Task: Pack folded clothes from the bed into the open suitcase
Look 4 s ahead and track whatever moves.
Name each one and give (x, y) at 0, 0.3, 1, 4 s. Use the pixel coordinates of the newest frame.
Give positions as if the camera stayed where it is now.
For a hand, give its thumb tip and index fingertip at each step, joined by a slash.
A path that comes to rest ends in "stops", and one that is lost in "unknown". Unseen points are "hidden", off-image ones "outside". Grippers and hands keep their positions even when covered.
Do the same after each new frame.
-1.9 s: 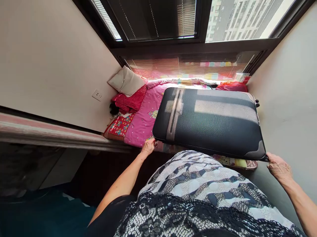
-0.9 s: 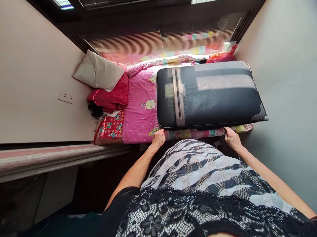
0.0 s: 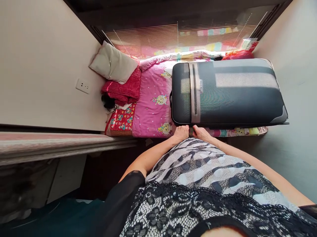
dark hard-sided suitcase: (227, 93) (226, 94) (227, 97) (228, 107)
left hand: (186, 130)/(186, 130) (188, 130)/(188, 131) (188, 128)/(188, 130) (181, 126)/(182, 126)

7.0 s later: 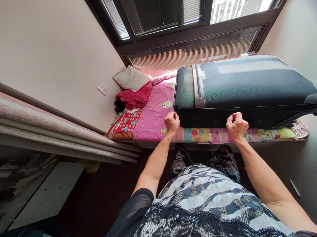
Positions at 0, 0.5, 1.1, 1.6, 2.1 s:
dark hard-sided suitcase: (241, 92) (240, 93) (227, 94) stops
left hand: (175, 114)/(177, 117) (170, 108)/(172, 111) (170, 103)/(170, 105) (169, 100)/(169, 102) (170, 96)/(169, 98)
right hand: (231, 117)/(230, 116) (274, 115)/(273, 113) (312, 112)/(310, 110) outside outside

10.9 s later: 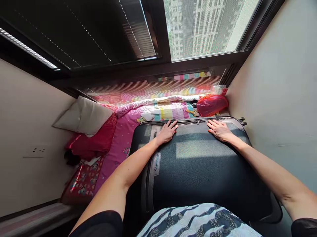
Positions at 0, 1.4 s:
dark hard-sided suitcase: (196, 168) (201, 164)
left hand: (175, 131)/(178, 126) (187, 144)/(182, 130)

